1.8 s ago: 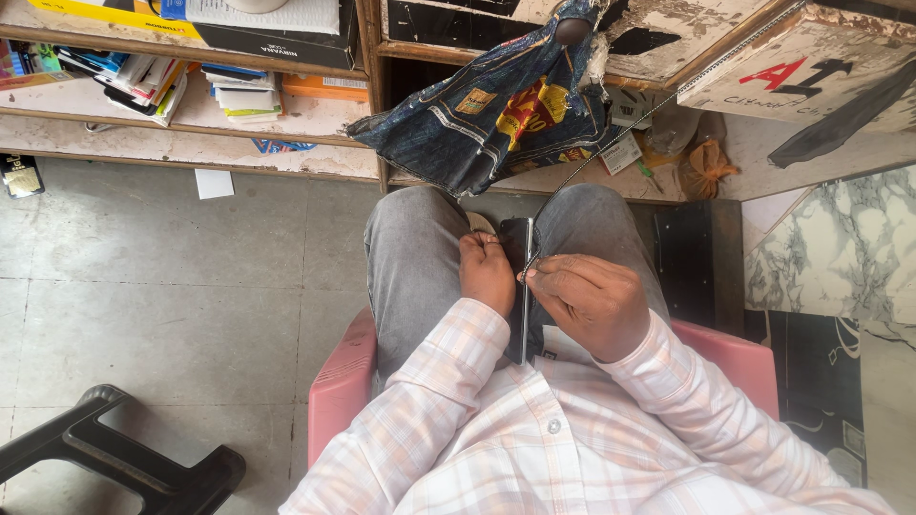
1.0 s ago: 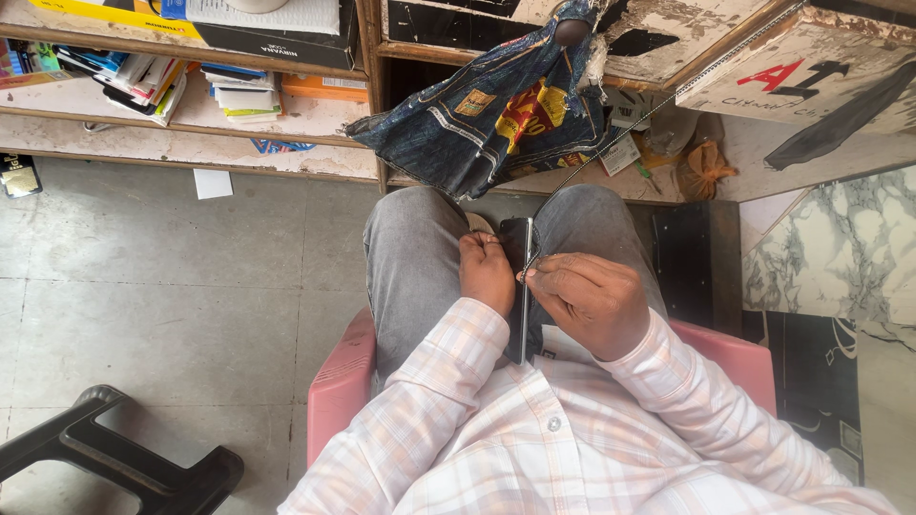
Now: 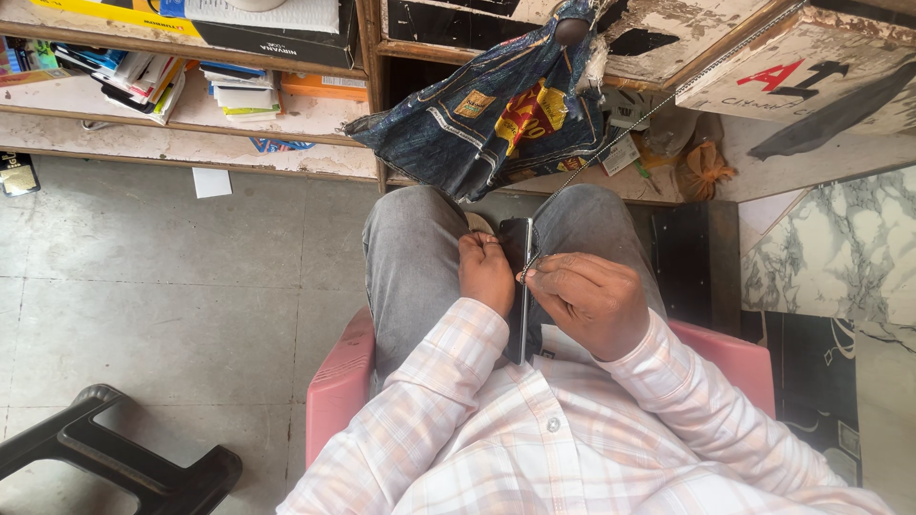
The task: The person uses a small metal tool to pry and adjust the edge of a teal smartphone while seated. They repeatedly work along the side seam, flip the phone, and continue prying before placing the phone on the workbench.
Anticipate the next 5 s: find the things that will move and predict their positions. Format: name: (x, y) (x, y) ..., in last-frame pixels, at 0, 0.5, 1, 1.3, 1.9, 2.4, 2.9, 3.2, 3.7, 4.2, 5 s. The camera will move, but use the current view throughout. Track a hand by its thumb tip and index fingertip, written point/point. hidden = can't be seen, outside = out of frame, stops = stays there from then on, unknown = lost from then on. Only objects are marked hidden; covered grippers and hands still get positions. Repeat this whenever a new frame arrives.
teal smartphone: (520, 289) (520, 290) (520, 291) (520, 290) (524, 287) (525, 297) (522, 291) (516, 294) (528, 301) (528, 302) (535, 309)
small metal pry tool: (528, 265) (529, 265) (528, 265) (529, 264) (540, 268) (633, 192) hidden hidden hidden hidden hidden
left hand: (487, 240)/(491, 242) (486, 239)/(491, 241) (487, 238)/(491, 241) (487, 240)/(491, 243) (491, 236)/(495, 236) (532, 230)/(536, 233) (535, 221)/(537, 230) (528, 221)/(531, 232) (532, 235)/(533, 237) (532, 235)/(533, 240) (543, 238)/(541, 246)
right hand: (528, 282)/(540, 283) (528, 282)/(540, 283) (529, 282)/(539, 281) (528, 283)/(539, 281) (546, 277)/(554, 270) (645, 205)/(649, 190) (677, 203)/(672, 191) (625, 221)/(623, 201) (572, 229)/(565, 204) (571, 234)/(562, 228) (571, 238)/(558, 230)

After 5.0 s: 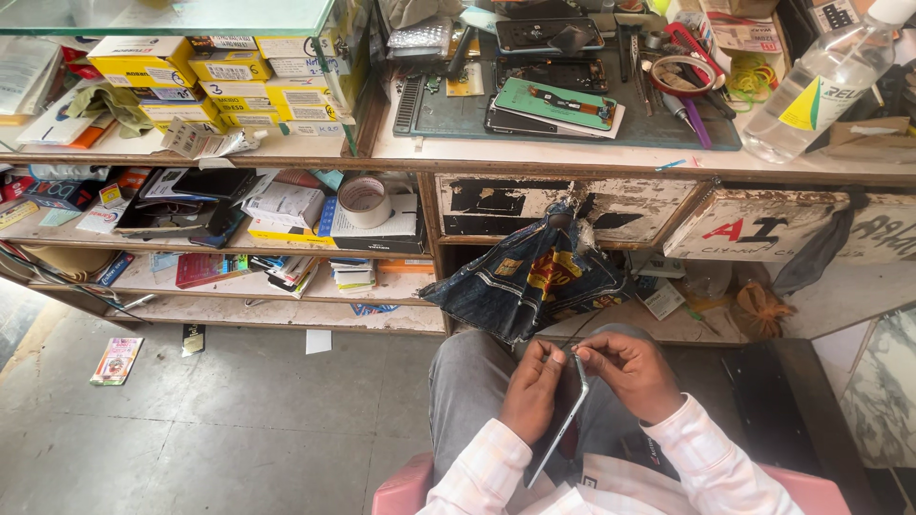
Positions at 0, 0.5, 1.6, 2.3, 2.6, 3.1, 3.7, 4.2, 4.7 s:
teal smartphone: (564, 415) (560, 410) (511, 384) (512, 380) (500, 373) (478, 365) (535, 346) (445, 213) hidden
left hand: (558, 354)/(559, 362) (549, 343)/(551, 350) (470, 323)/(507, 348) (469, 313)/(504, 333) (449, 314)/(487, 321) (419, 327)/(475, 326) (496, 316)/(495, 315) (407, 232)/(396, 212) (227, 4)/(233, 31)
right hand: (586, 356)/(577, 351) (585, 353)/(577, 345) (494, 152)/(500, 153) (464, 153)/(461, 146) (458, 290)/(437, 248) (493, 437)/(496, 326) (561, 371)/(550, 352) (632, 345)/(616, 336) (649, 314)/(634, 307)

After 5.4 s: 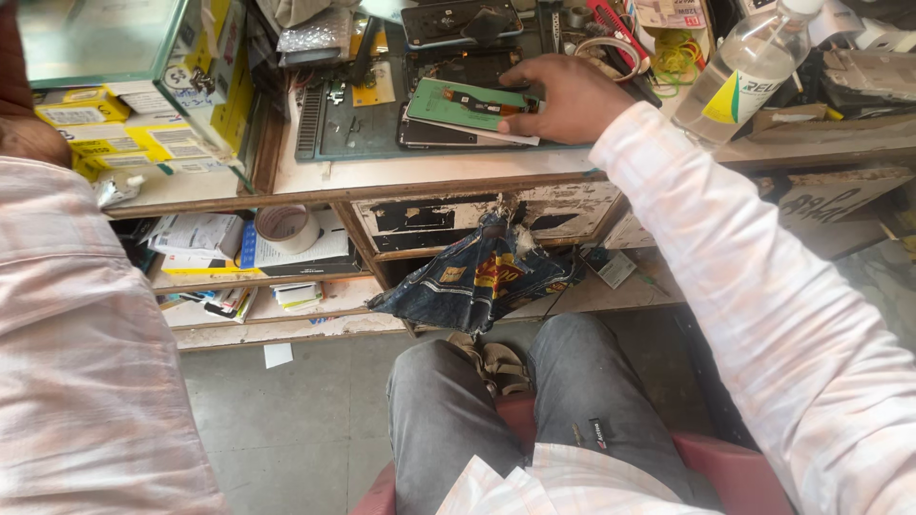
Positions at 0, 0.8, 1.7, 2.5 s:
green phone display panel: (469, 106) (473, 112) (497, 129) (501, 96)
white backing card: (484, 130) (484, 130) (423, 135) (448, 124)
left hand: (59, 44)/(82, 61) (223, 230)/(261, 237) (453, 166)/(440, 183) (462, 166)/(439, 156)
right hand: (503, 133)/(506, 81) (510, 141)/(504, 85) (531, 166)/(546, 114) (533, 136)/(553, 92)

